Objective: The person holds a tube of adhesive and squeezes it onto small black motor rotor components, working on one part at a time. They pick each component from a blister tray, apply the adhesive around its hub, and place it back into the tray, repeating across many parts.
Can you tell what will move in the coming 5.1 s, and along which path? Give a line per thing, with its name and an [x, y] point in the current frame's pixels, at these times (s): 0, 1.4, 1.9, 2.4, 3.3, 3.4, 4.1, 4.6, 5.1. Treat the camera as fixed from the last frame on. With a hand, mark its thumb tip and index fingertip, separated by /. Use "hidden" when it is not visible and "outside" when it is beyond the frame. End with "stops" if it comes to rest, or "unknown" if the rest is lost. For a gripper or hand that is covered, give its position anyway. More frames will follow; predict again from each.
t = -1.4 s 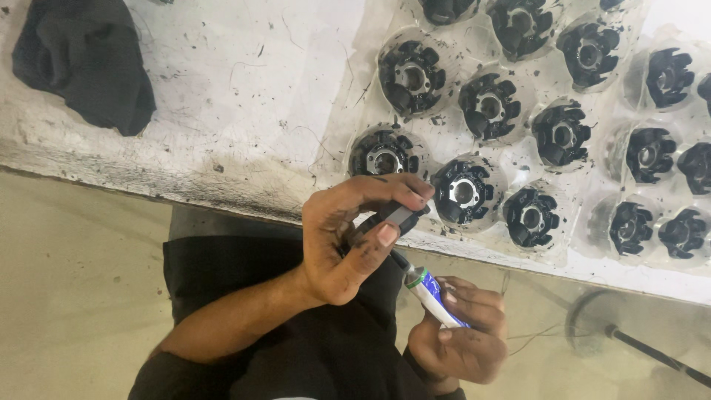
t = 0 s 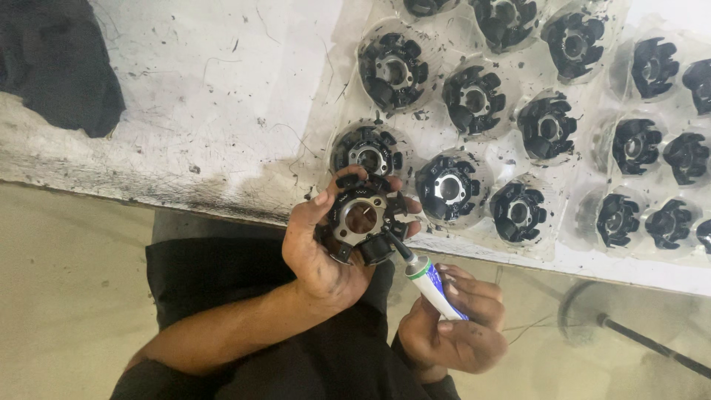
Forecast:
white and blue adhesive tube: [431, 288] [408, 252] [389, 254] [443, 266] [409, 299] [406, 299] [414, 293] [424, 296] [430, 293]
black rotor with metal hub: [573, 44] [573, 44] [581, 69] [567, 182] [367, 220] [357, 220] [332, 212] [333, 207] [350, 211]
right hand: [431, 282]/[455, 317] [395, 256]/[420, 278] [379, 264]/[403, 285] [434, 265]/[454, 292] [408, 293]/[441, 327] [408, 294]/[436, 326] [415, 288]/[435, 319] [424, 288]/[448, 323] [434, 285]/[452, 321]

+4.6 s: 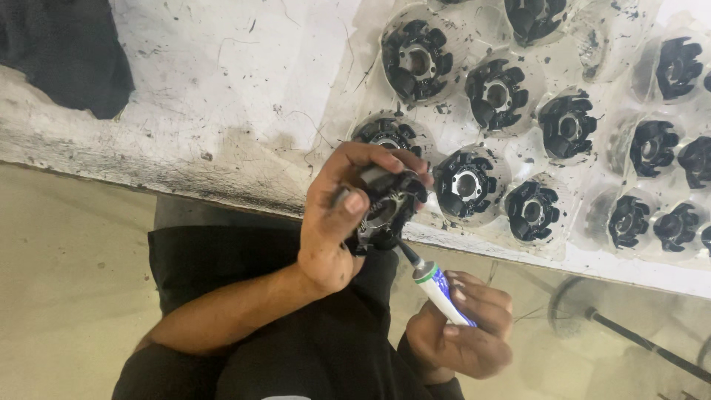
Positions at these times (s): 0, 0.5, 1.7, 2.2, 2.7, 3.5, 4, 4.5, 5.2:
white and blue adhesive tube: [438, 292] [444, 289] [456, 248] [428, 258] [429, 249] [420, 249] [428, 290] stops
black rotor with metal hub: [381, 211] [382, 211] hidden [597, 43] stops
black rotor with metal hub: hidden hidden hidden hidden hidden [371, 199] [363, 200] [374, 212] [385, 201]
left hand: [361, 196]/[393, 173] [340, 180]/[386, 161] unknown
right hand: [439, 284]/[461, 320] [449, 281]/[465, 318] [450, 256]/[457, 279] [418, 258]/[433, 286] [419, 251]/[431, 275] [428, 264]/[453, 268] [432, 289]/[465, 320] [427, 286]/[444, 319] [429, 282]/[445, 317]

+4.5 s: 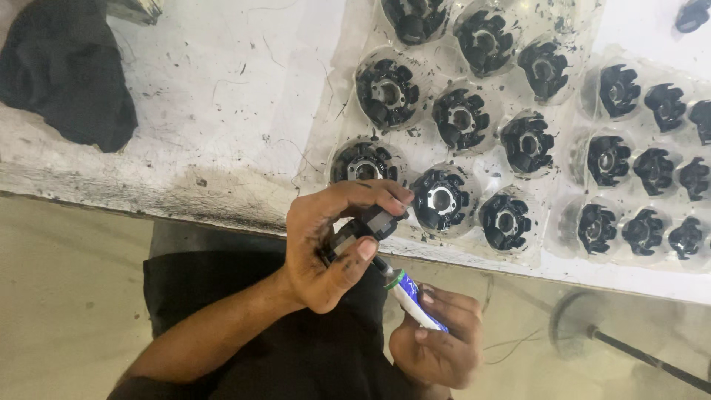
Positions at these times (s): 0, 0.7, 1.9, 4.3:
white and blue adhesive tube: [409, 299] [412, 297] [426, 291] [408, 243]
black rotor with metal hub: [360, 231] [371, 221] [362, 224] [539, 7]
left hand: [371, 240]/[387, 209] [367, 234]/[390, 202] [329, 194]/[367, 180] outside
right hand: [411, 296]/[429, 327] [414, 293]/[430, 326] [426, 283]/[446, 317] [402, 254]/[419, 267]

